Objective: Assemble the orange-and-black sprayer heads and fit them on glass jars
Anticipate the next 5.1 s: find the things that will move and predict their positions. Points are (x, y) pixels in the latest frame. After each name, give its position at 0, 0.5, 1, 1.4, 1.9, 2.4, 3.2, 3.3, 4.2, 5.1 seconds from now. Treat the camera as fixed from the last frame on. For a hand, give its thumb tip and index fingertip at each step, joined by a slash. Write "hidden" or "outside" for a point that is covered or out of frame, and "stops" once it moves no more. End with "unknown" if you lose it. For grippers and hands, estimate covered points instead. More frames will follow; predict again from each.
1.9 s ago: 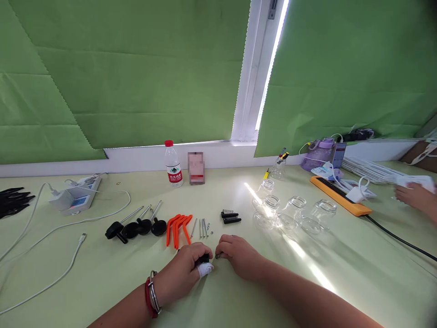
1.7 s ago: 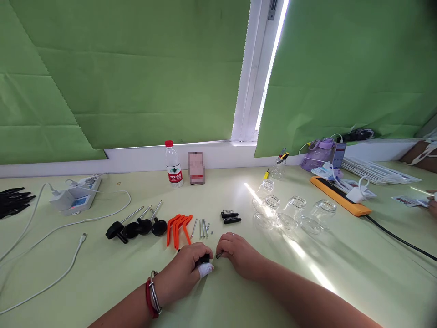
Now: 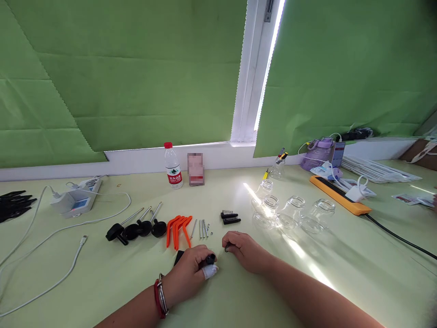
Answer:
black plastic sprayer nozzle: (208, 260) (209, 258) (209, 257) (209, 256) (211, 259) (211, 258) (212, 259) (213, 259) (211, 259) (220, 263)
left hand: (215, 267)/(216, 269) (216, 265)/(216, 267) (215, 264)/(213, 268) (216, 263)/(213, 268) (216, 264)/(217, 267) (216, 265)/(212, 269) (215, 265)/(213, 269) (217, 266)/(217, 268) (218, 265)/(220, 265) (183, 260)/(185, 263)
right hand: (232, 246)/(225, 250) (233, 238)/(224, 234) (233, 242)/(224, 239) (226, 248)/(226, 257) (222, 253)/(213, 255) (229, 238)/(222, 238) (227, 251)/(217, 244) (227, 254)/(219, 249) (221, 265)/(210, 256) (220, 251)/(218, 252)

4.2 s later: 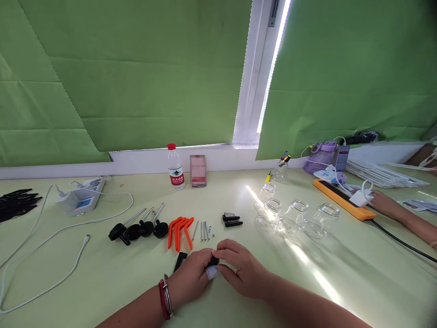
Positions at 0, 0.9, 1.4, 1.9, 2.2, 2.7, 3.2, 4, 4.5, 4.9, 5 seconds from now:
black plastic sprayer nozzle: (213, 261) (222, 266) (200, 277) (186, 273) (186, 272) (186, 272) (186, 272) (186, 272) hidden hidden hidden
black plastic sprayer nozzle: (234, 223) (234, 223) (234, 223) (234, 223) (234, 223) (232, 226) (217, 257) (189, 241) (209, 260) (208, 248) (209, 247)
small metal coil spring: hidden hidden hidden hidden hidden hidden (233, 222) (230, 222) (227, 232) (222, 234) (224, 235)
left hand: (219, 267)/(222, 268) (185, 261)/(187, 265) (183, 257)/(185, 265) (179, 255)/(184, 262) (179, 254)/(187, 259) (185, 246)/(193, 248) (209, 263)/(220, 255) (196, 242)/(196, 237) (214, 265)/(216, 262) (213, 253)/(216, 251) (214, 251)/(217, 251)
right hand: (223, 268)/(212, 258) (222, 254)/(220, 255) (191, 262)/(196, 259) (191, 252)/(193, 256) (216, 238)/(215, 240) (238, 230)/(234, 229) (224, 263)/(217, 260) (236, 225)/(227, 222) (232, 232)/(226, 235) (227, 236)/(216, 232) (228, 235)/(218, 233)

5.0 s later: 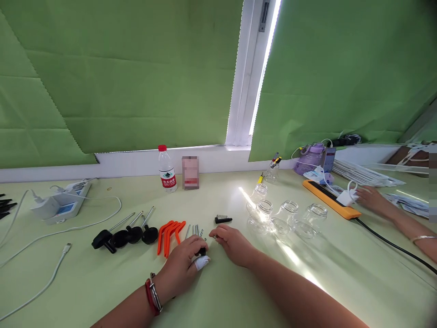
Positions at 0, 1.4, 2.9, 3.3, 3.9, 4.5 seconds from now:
small metal coil spring: (216, 239) (222, 241) hidden (218, 258) (212, 253) (205, 248)
left hand: (205, 257)/(208, 256) (205, 261)/(206, 262) (205, 263)/(207, 265) (205, 264)/(206, 266) stops
right hand: (220, 239)/(210, 237) (227, 238)/(220, 236) (207, 252)/(202, 255) (212, 244)/(209, 246) (217, 245)/(216, 247) (211, 249)/(208, 248)

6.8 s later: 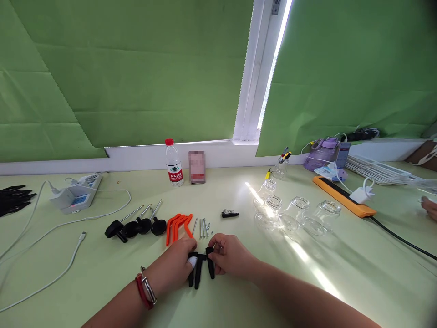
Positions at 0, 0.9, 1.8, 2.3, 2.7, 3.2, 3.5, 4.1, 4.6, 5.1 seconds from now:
black plastic sprayer nozzle: (192, 272) (189, 270) (188, 281) stops
black plastic sprayer nozzle: (230, 215) (229, 220) (210, 248) (218, 242) stops
small metal coil spring: (229, 211) (229, 211) (229, 211) (226, 212) (227, 218) (227, 227) (227, 227) hidden hidden hidden
left hand: (191, 259)/(194, 259) (189, 258)/(193, 257) (216, 253)/(219, 250) (222, 247)/(223, 252) stops
right hand: (211, 257)/(210, 251) (235, 224)/(229, 221) (231, 223)/(224, 221) (230, 213)/(222, 211) (223, 233)/(209, 226) (228, 231)/(220, 230) (227, 231)/(219, 230) (229, 223)/(218, 219) (223, 234)/(221, 236) (223, 233)/(221, 238)

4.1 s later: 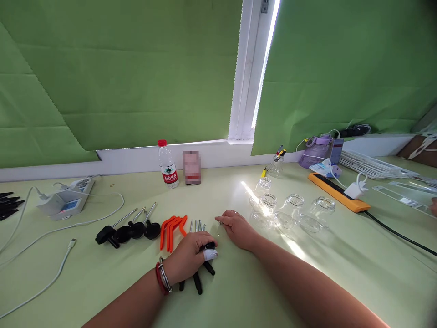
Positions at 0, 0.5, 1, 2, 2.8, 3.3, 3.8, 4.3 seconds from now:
right hand: (225, 223)/(213, 220) (219, 236)/(217, 238) (219, 235)/(217, 239) (218, 243)/(213, 245) (218, 243)/(213, 245) (226, 233)/(219, 235) (218, 240)/(212, 237) (219, 248)/(208, 241)

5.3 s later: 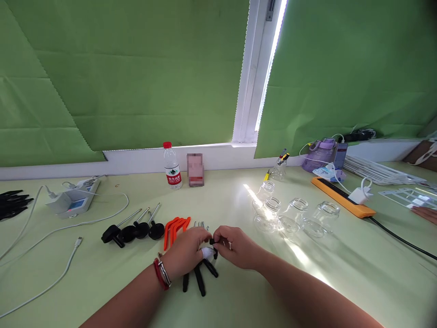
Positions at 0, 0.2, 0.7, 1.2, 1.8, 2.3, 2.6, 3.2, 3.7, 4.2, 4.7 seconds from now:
black plastic sprayer nozzle: (186, 282) (186, 282) hidden hidden hidden (205, 278) (212, 273) (211, 270) (209, 262) hidden hidden
black plastic sprayer nozzle: (200, 281) (200, 281) (210, 275) (217, 269) (222, 258) (222, 259) (222, 259) (222, 259) (215, 262) hidden hidden
black plastic sprayer nozzle: (211, 268) (211, 268) (212, 264) (219, 261) (226, 253) (227, 253) (227, 253) (227, 255) (224, 263) hidden hidden
black plastic sprayer nozzle: (214, 247) (221, 252) (228, 264) (229, 263) (231, 241) (232, 239) (232, 234) (234, 252) (227, 246) (222, 240) (222, 225)
right hand: (219, 247)/(218, 246) (219, 241)/(219, 240) (222, 247)/(222, 246) (226, 251)/(231, 252) (238, 243)/(238, 242) (235, 243)/(232, 240) (234, 242)/(231, 231) (227, 240)/(231, 236) (216, 281)/(211, 237) (220, 251)/(217, 227) (219, 231)/(218, 213)

